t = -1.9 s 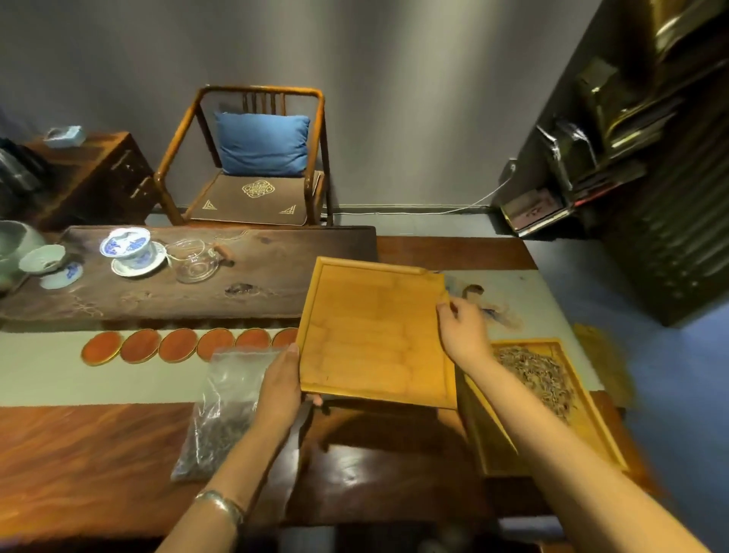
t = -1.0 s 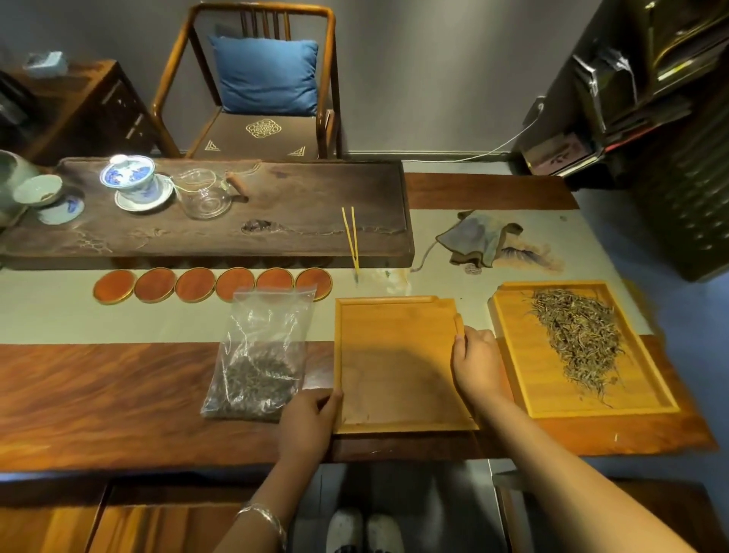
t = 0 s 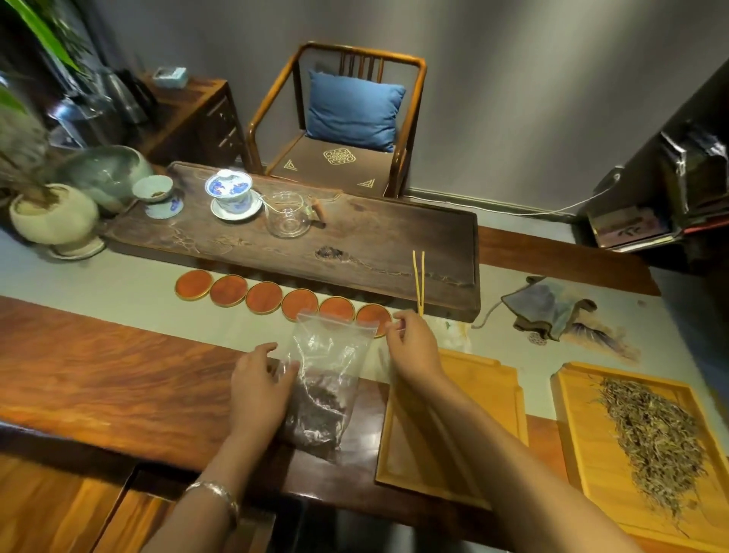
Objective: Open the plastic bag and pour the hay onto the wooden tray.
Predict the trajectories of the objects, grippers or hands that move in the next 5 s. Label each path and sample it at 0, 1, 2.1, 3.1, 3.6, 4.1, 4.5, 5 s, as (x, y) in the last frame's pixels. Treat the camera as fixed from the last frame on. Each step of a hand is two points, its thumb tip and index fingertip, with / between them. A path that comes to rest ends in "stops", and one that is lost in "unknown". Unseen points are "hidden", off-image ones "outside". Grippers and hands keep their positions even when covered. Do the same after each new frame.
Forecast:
clear plastic zip bag: (323, 382) (335, 378) (329, 394) (347, 392) (381, 382) (414, 382) (388, 380) (388, 387)
batch of hay-like dried tea leaves: (317, 408) (330, 412) (321, 435) (340, 404) (361, 401) (386, 392) (363, 422) (373, 440)
left hand: (294, 361)/(275, 343) (320, 359)/(327, 375) (336, 362)/(334, 395) (323, 357)/(315, 392) (358, 430)/(324, 336) (400, 435)/(385, 335) (379, 413)/(376, 368) (383, 406)/(375, 370)
right hand: (389, 322)/(391, 316) (372, 370)/(362, 376) (342, 363)/(353, 393) (387, 359)/(398, 375) (413, 347)/(405, 364) (453, 370)/(439, 372) (474, 398)/(440, 398) (374, 432)/(380, 420)

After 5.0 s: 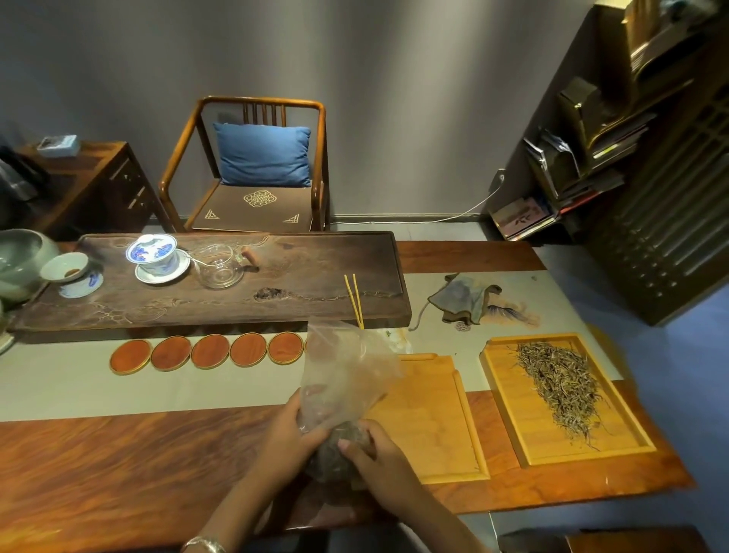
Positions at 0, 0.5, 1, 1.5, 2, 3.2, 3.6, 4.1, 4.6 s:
clear plastic zip bag: (342, 399) (399, 430) (403, 442) (421, 447) (422, 437) (426, 450) (433, 467) (433, 461) (422, 456)
batch of hay-like dried tea leaves: (338, 449) (405, 493) (413, 487) (430, 473) (424, 445) (408, 412) stops
left hand: (341, 418)/(329, 388) (401, 479)/(390, 443) (414, 458)/(403, 448) (424, 459)/(425, 464) (418, 442)/(416, 449) (407, 434)/(408, 441) (400, 442)/(405, 450) (389, 408)/(387, 423) (376, 398)/(376, 412)
right hand: (338, 442)/(342, 431) (419, 471)/(418, 466) (430, 454)/(431, 478) (461, 447)/(455, 480) (464, 432)/(468, 467) (451, 428)/(455, 460) (453, 441)/(452, 453) (466, 412)/(468, 422) (470, 402)/(464, 412)

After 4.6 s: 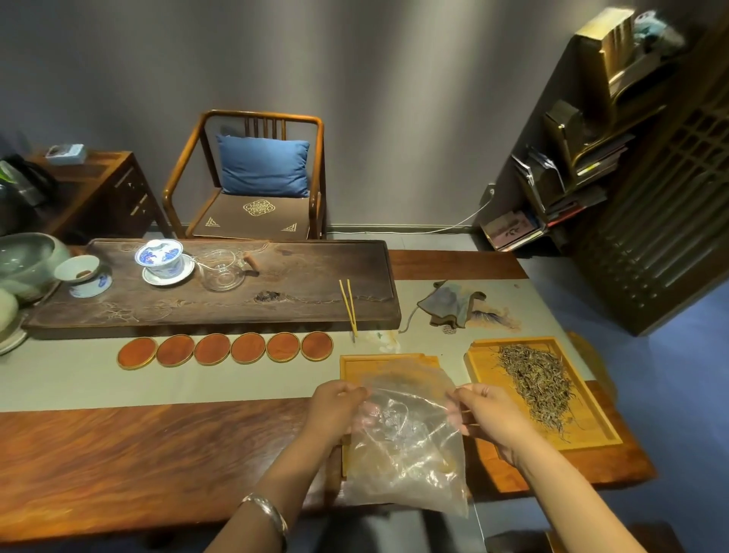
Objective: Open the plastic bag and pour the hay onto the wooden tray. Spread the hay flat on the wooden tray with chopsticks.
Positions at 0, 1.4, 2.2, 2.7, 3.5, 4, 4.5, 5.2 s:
clear plastic zip bag: (407, 442) (251, 431) stops
bamboo chopsticks: (349, 307) (347, 298) (407, 414) (391, 437) (383, 447) (401, 402) (386, 388) (379, 429)
left hand: (366, 389)/(366, 400) (332, 369)/(328, 363) (344, 386)/(346, 387) stops
right hand: (451, 393)/(445, 401) (344, 302)/(360, 296) (415, 431)/(417, 430) (402, 457)/(403, 456) (400, 467)/(400, 467) (412, 422)/(414, 419) (395, 402)/(398, 402) (392, 448)/(393, 446)

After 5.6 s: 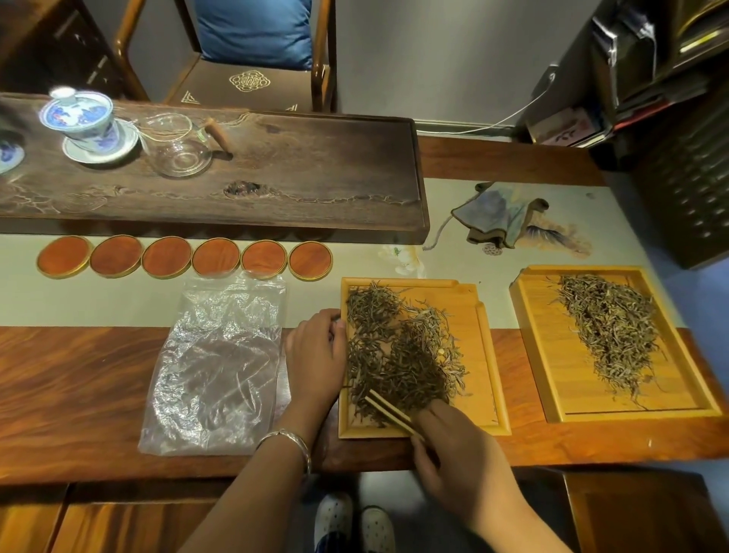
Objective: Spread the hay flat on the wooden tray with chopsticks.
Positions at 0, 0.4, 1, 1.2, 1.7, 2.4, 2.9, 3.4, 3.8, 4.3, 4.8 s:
bamboo chopsticks: (394, 414) (444, 393) (466, 394) (477, 393) (489, 391) (481, 378) (468, 348) (470, 335) (398, 317) (439, 326) (428, 381)
right hand: (412, 443)/(413, 437) (457, 423)/(459, 419) (480, 427)/(480, 417) (493, 427)/(492, 416) (505, 424)/(507, 416) (494, 407)/(498, 401) (477, 373)/(484, 367) (482, 359)/(487, 354) (410, 333)/(412, 333) (448, 346)/(451, 340) (445, 406)/(445, 399)

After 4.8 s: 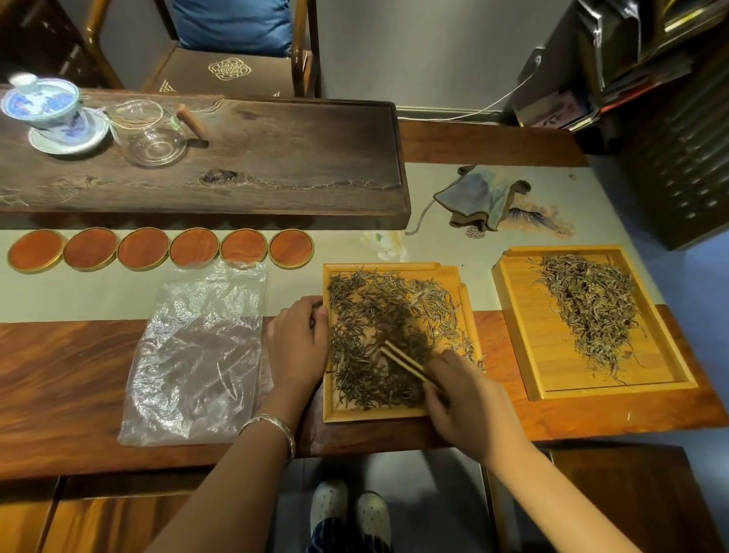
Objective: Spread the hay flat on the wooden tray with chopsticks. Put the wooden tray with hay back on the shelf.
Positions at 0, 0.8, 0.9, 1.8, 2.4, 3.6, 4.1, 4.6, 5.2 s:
square wooden tray: (399, 340) (399, 340) (399, 340) (399, 340) (399, 340) (399, 340) (399, 342) (396, 340) (456, 256)
bamboo chopsticks: (409, 364) (373, 392) (379, 393) (435, 354) (452, 300) (363, 246) (383, 246) (383, 246) hidden
batch of hay-like dried tea leaves: (392, 339) (392, 339) (392, 339) (392, 339) (392, 339) (392, 339) (401, 344) (400, 345) (472, 253)
left hand: (320, 307)/(325, 302) (320, 307)/(325, 303) (320, 307)/(325, 303) (321, 308)/(325, 303) (320, 307)/(324, 303) (319, 308)/(325, 301) (319, 305)/(326, 303) (318, 328)/(322, 303) (344, 228)/(356, 209)
right hand: (426, 387)/(426, 381) (397, 417)/(396, 412) (399, 417)/(398, 411) (446, 382)/(450, 377) (464, 317)/(468, 312) (379, 246)/(377, 239) (492, 341)/(486, 332) (477, 336)/(471, 356) (570, 259)/(551, 258)

